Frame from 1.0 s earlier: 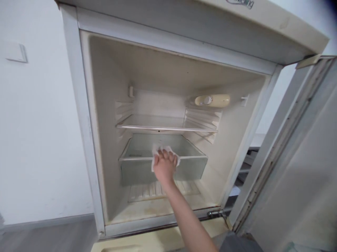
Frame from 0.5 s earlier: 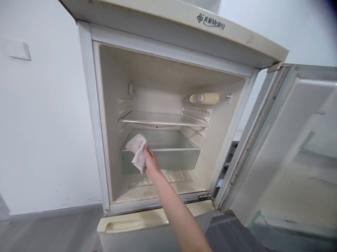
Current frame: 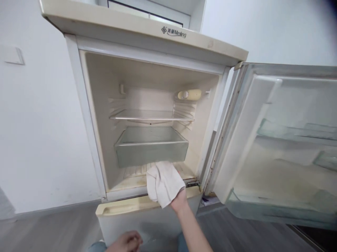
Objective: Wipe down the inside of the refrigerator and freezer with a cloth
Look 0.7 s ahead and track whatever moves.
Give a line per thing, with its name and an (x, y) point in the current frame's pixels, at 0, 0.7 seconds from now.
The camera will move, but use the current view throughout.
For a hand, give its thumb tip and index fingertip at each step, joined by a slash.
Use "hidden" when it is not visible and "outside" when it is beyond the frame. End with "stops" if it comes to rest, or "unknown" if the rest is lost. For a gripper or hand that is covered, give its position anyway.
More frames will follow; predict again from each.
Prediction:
white cleaning cloth: (164, 183) (180, 205)
right hand: (174, 174)/(162, 171) (187, 199)/(183, 196)

